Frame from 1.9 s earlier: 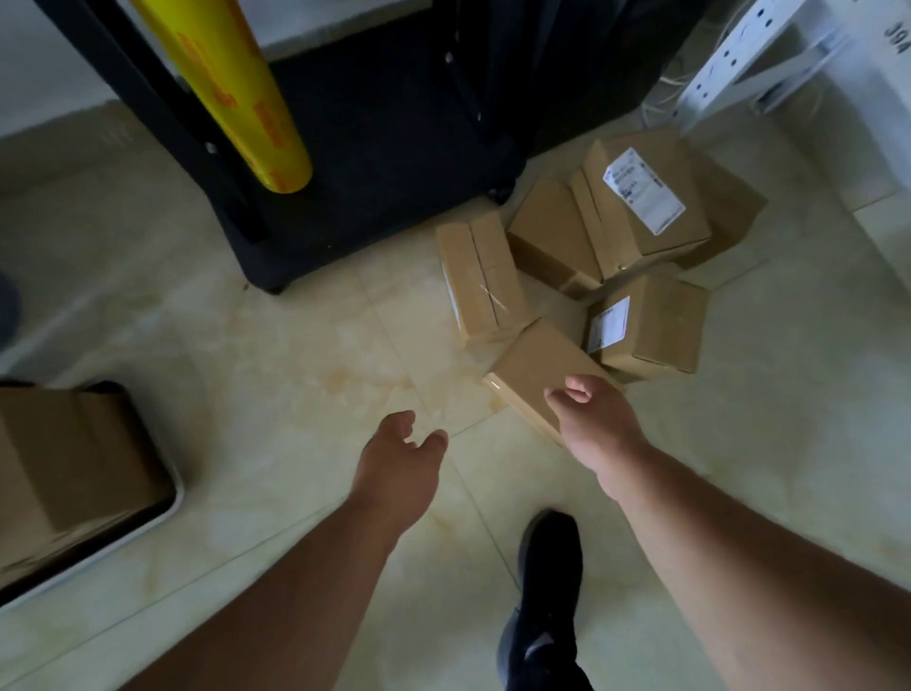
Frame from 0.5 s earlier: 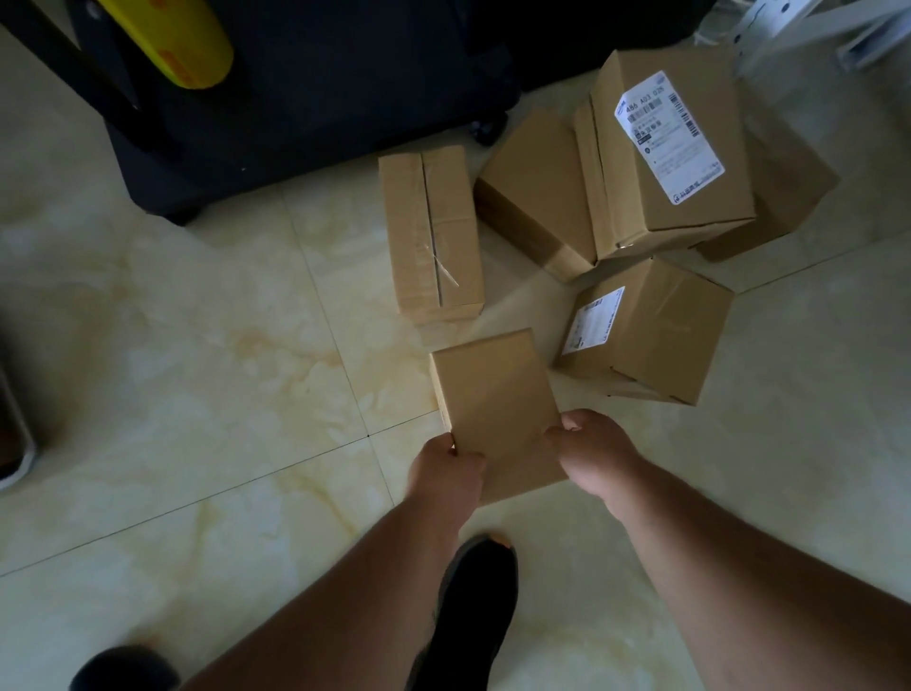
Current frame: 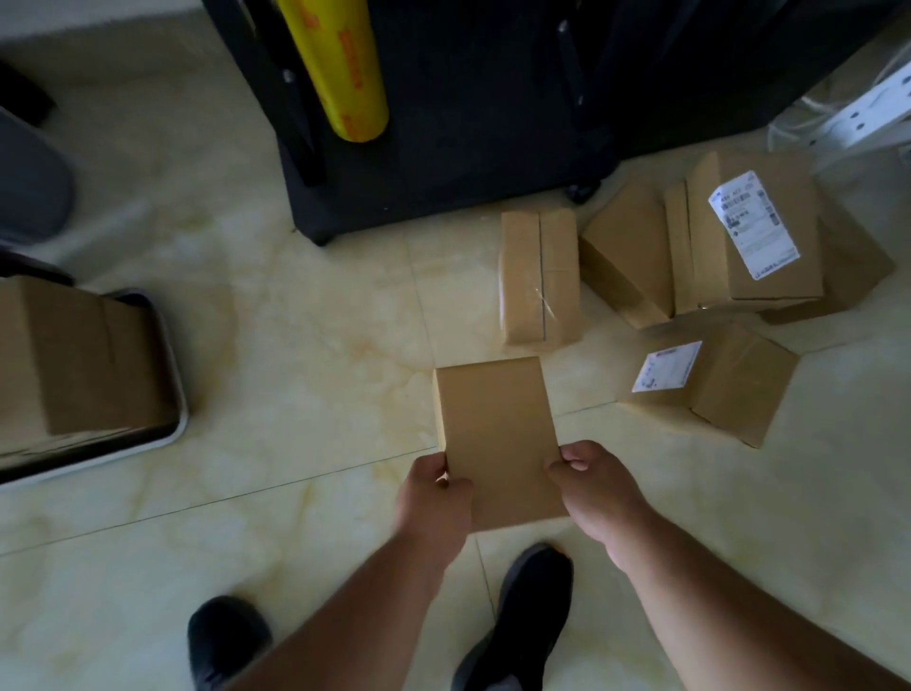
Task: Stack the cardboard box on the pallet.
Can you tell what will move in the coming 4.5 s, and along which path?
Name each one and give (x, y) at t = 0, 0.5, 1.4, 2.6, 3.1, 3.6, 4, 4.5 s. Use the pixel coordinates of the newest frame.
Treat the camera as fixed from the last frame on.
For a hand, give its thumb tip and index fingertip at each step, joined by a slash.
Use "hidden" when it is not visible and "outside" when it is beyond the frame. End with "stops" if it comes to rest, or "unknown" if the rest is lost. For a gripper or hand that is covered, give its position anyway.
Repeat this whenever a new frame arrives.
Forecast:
cardboard box with plain top and red-marked side label: (498, 443) (361, 412) (126, 341) (5, 358) (8, 347) outside outside outside
left hand: (459, 485)/(458, 454) (291, 461)/(292, 432) outside outside outside outside outside outside
right hand: (553, 461)/(555, 455) (407, 424)/(413, 425) (151, 341)/(172, 335) outside outside outside outside outside

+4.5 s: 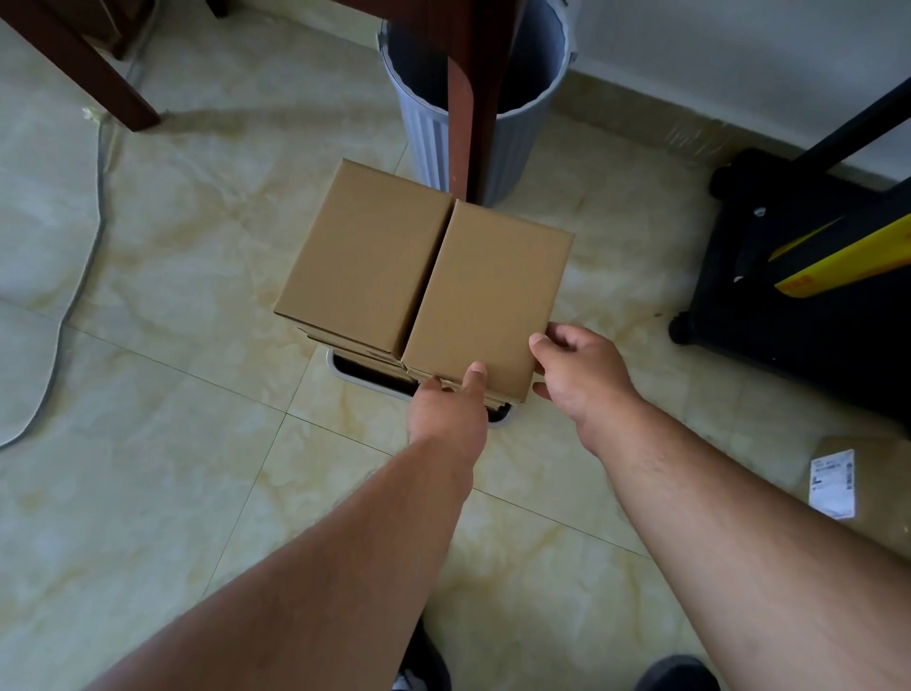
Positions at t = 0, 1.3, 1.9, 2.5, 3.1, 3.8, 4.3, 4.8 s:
cardboard box with plain top and red-marked side label: (490, 298) (505, 282) stops
taped cardboard box labelled 850 W103 015: (861, 492) (861, 492) (861, 492) (861, 492) (872, 505) (836, 462) (801, 422) (698, 310)
left hand: (472, 357)/(447, 372) (623, 468)/(591, 492) (894, 558)/(783, 527) outside/(858, 517) outside/(898, 537) outside/(872, 475) (845, 483)/(807, 449) (725, 378)/(660, 314)
right hand: (533, 333)/(526, 331) (689, 442)/(686, 436) outside outside outside outside/(910, 534) outside (910, 468)/(833, 397)

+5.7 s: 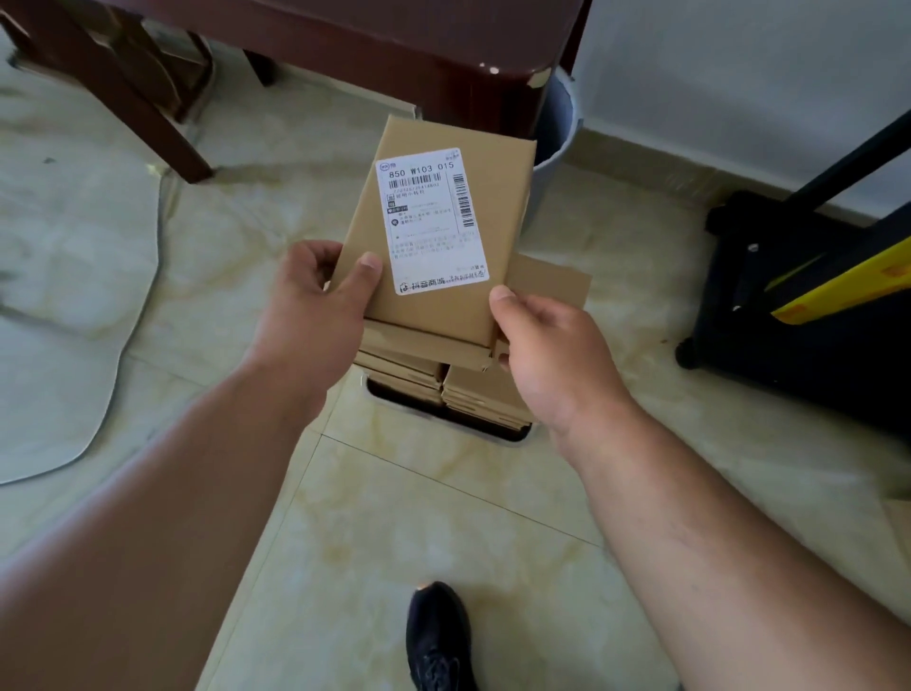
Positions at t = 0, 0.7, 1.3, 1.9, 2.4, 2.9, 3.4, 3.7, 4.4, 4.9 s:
taped cardboard box labelled 850 W103 015: (437, 235) (405, 246) (404, 259) (398, 261) (386, 258) stops
left hand: (366, 248)/(355, 249) (326, 269)/(329, 256) (321, 280)/(322, 264) (318, 277)/(285, 253) (439, 332)/(394, 285) (775, 482)/(709, 435) outside outside outside outside
right hand: (495, 284)/(491, 328) (440, 298)/(435, 333) (434, 311)/(430, 338) (446, 311)/(443, 338) (569, 353)/(553, 346) (832, 478)/(807, 463) outside outside outside outside

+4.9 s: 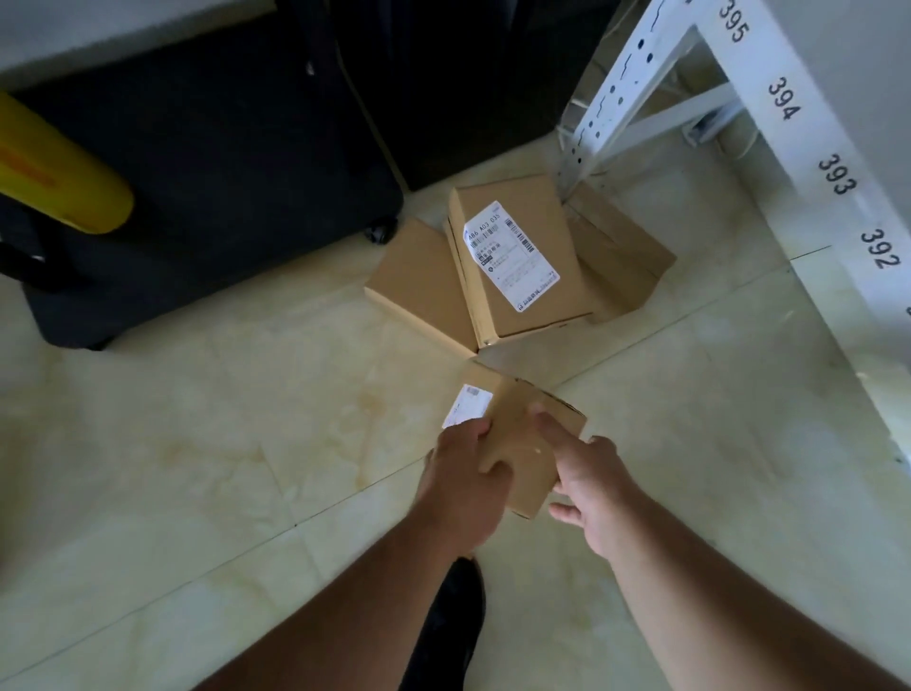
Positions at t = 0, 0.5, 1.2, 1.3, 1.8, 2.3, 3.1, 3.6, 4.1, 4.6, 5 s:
cardboard box labelled 130 A11 355: (510, 435) (378, 412) (83, 411) (44, 427) outside outside outside outside outside outside outside
left hand: (498, 458)/(488, 418) (347, 505)/(337, 439) outside outside outside outside outside outside outside outside outside
right hand: (527, 404)/(563, 442) (353, 428)/(387, 444) outside/(131, 432) outside/(66, 435) outside outside outside outside outside outside outside/(80, 482)

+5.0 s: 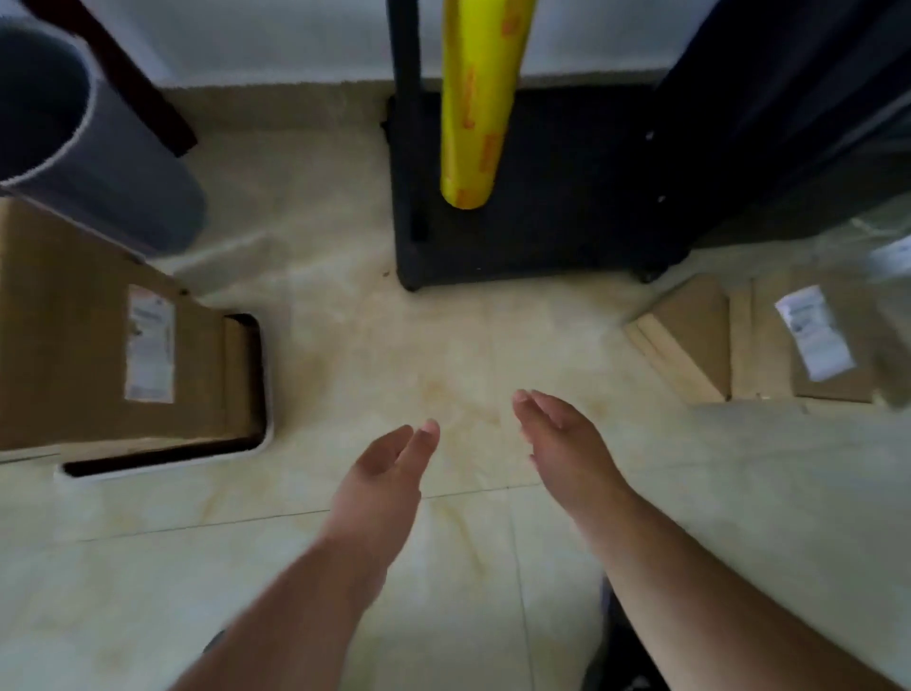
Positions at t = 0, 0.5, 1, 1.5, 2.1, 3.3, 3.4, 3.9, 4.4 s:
cardboard box with slanted label 486 A03 035: (804, 338) (804, 338) (819, 334) (820, 336) (655, 298) (18, 215) outside outside outside
left hand: (433, 409)/(419, 417) (797, 382)/(713, 378) (862, 384)/(807, 374) (829, 382)/(812, 356) (626, 366)/(613, 331) outside outside outside outside
right hand: (515, 387)/(523, 388) (845, 397)/(824, 400) (893, 380)/(883, 386) (887, 396)/(869, 400) (714, 367)/(718, 365) (94, 313)/(106, 292) (24, 310)/(90, 276) outside outside

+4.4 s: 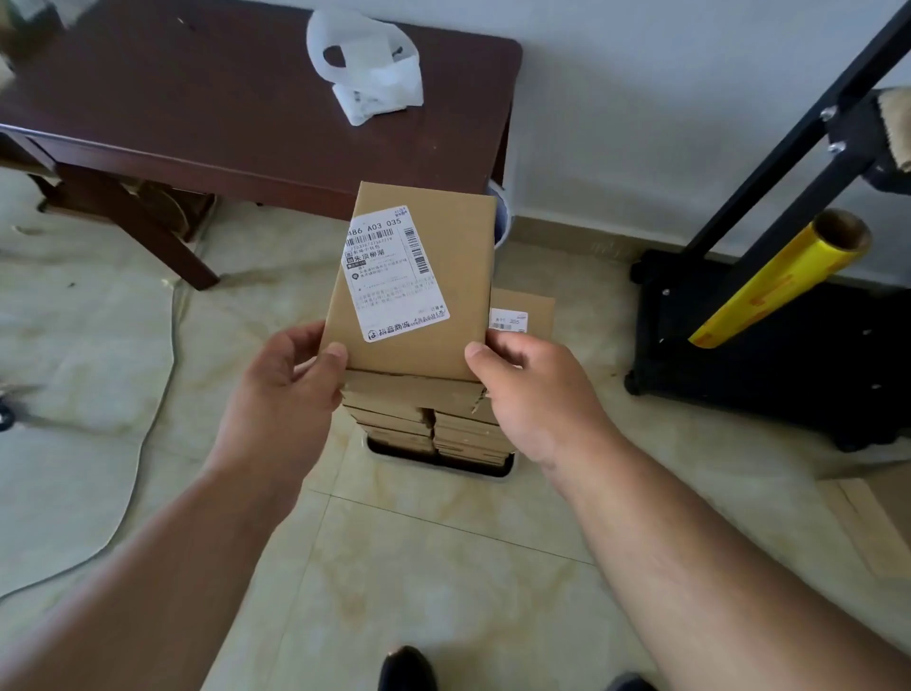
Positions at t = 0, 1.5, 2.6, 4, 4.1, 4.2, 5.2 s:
cardboard box with slanted label 486 A03 035: (413, 285) (366, 295) hidden hidden hidden hidden hidden
plain brown cardboard box: (875, 524) (875, 524) (875, 524) (875, 524) (908, 515) (891, 513) (852, 505)
left hand: (335, 345)/(341, 329) (324, 427)/(326, 423) outside outside outside outside outside
right hand: (475, 342)/(462, 357) (487, 394)/(491, 381) outside outside outside outside outside

